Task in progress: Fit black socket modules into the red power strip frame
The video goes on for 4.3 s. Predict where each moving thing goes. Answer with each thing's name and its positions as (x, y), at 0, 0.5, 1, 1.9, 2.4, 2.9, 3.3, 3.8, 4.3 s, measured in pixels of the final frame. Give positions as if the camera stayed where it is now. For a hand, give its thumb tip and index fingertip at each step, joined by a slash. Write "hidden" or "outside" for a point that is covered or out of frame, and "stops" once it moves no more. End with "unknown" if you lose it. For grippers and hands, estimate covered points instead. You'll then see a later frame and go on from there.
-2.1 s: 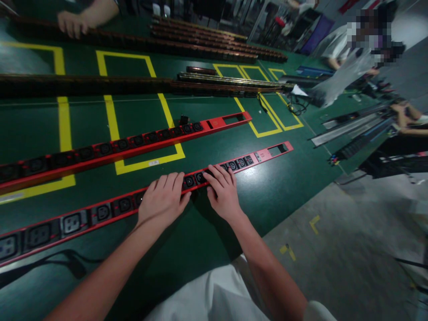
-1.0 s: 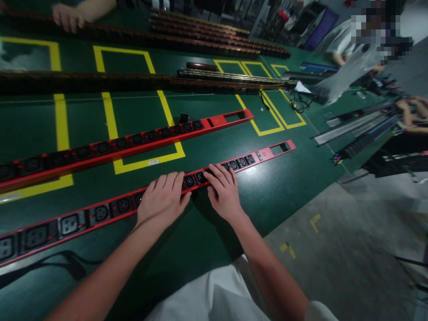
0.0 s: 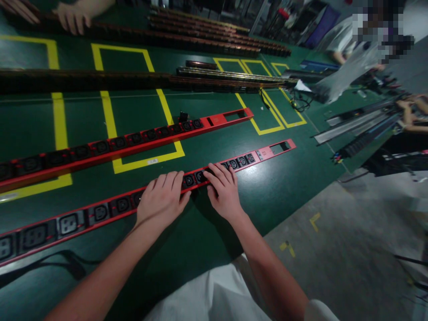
left hand: (186, 190)/(182, 173) (187, 189)/(182, 173) (186, 189)/(182, 172) (186, 189)/(182, 173) (185, 189)/(182, 173) (181, 190)/(182, 173) (182, 188)/(182, 173) (169, 195)/(169, 175) (153, 205)/(140, 189)

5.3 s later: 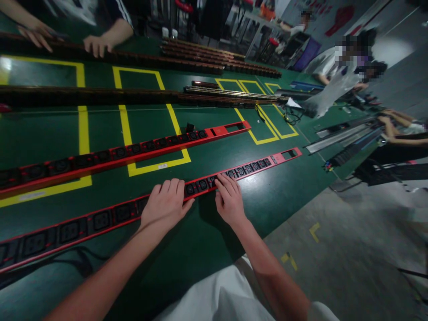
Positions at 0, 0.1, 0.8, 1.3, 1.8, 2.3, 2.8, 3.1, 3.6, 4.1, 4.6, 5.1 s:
right hand: (220, 193)/(212, 180) (220, 193)/(212, 181) (213, 195)/(208, 177) (212, 195)/(207, 178) (210, 201)/(199, 187) stops

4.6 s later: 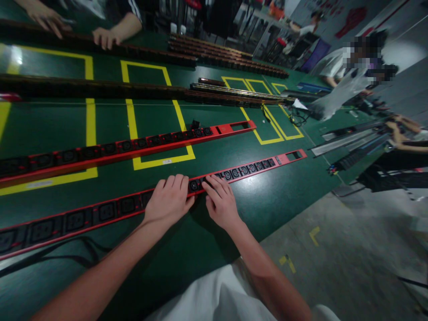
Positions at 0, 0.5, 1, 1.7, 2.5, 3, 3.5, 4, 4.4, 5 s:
red power strip frame with black sockets: (170, 193) (170, 192) (169, 193) (169, 193) (179, 189) stops
left hand: (190, 192)/(187, 180) (190, 192)/(186, 181) (190, 192)/(187, 181) (190, 192)/(186, 181) (169, 201)/(165, 184) (182, 195)/(177, 179) (185, 193)/(183, 177) stops
right hand: (210, 196)/(201, 183) (210, 196)/(201, 183) (211, 196)/(201, 183) (211, 196)/(202, 184) (210, 197)/(202, 184) (212, 196)/(206, 180) (212, 194)/(208, 175) (212, 194)/(208, 174) (211, 196)/(202, 178) (203, 198)/(200, 177)

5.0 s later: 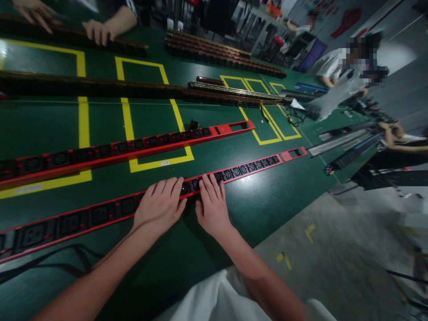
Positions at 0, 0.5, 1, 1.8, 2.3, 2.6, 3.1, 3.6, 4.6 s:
right hand: (203, 200)/(199, 180) (201, 201)/(192, 183) (201, 200)/(198, 180) (199, 202)/(189, 184) (199, 201)/(193, 182) stops

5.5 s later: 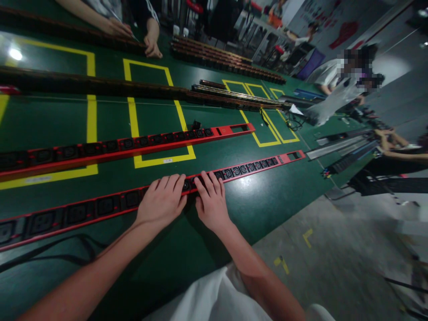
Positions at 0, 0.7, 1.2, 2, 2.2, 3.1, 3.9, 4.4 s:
red power strip frame with black sockets: (179, 187) (178, 188) (178, 187) (178, 187) (178, 187) (178, 188) (181, 186) (192, 185)
left hand: (183, 192)/(183, 176) (183, 192)/(184, 176) (182, 192)/(184, 176) (181, 193)/(183, 176) (181, 193)/(184, 176) (178, 191)/(179, 168) (152, 200)/(144, 185) unknown

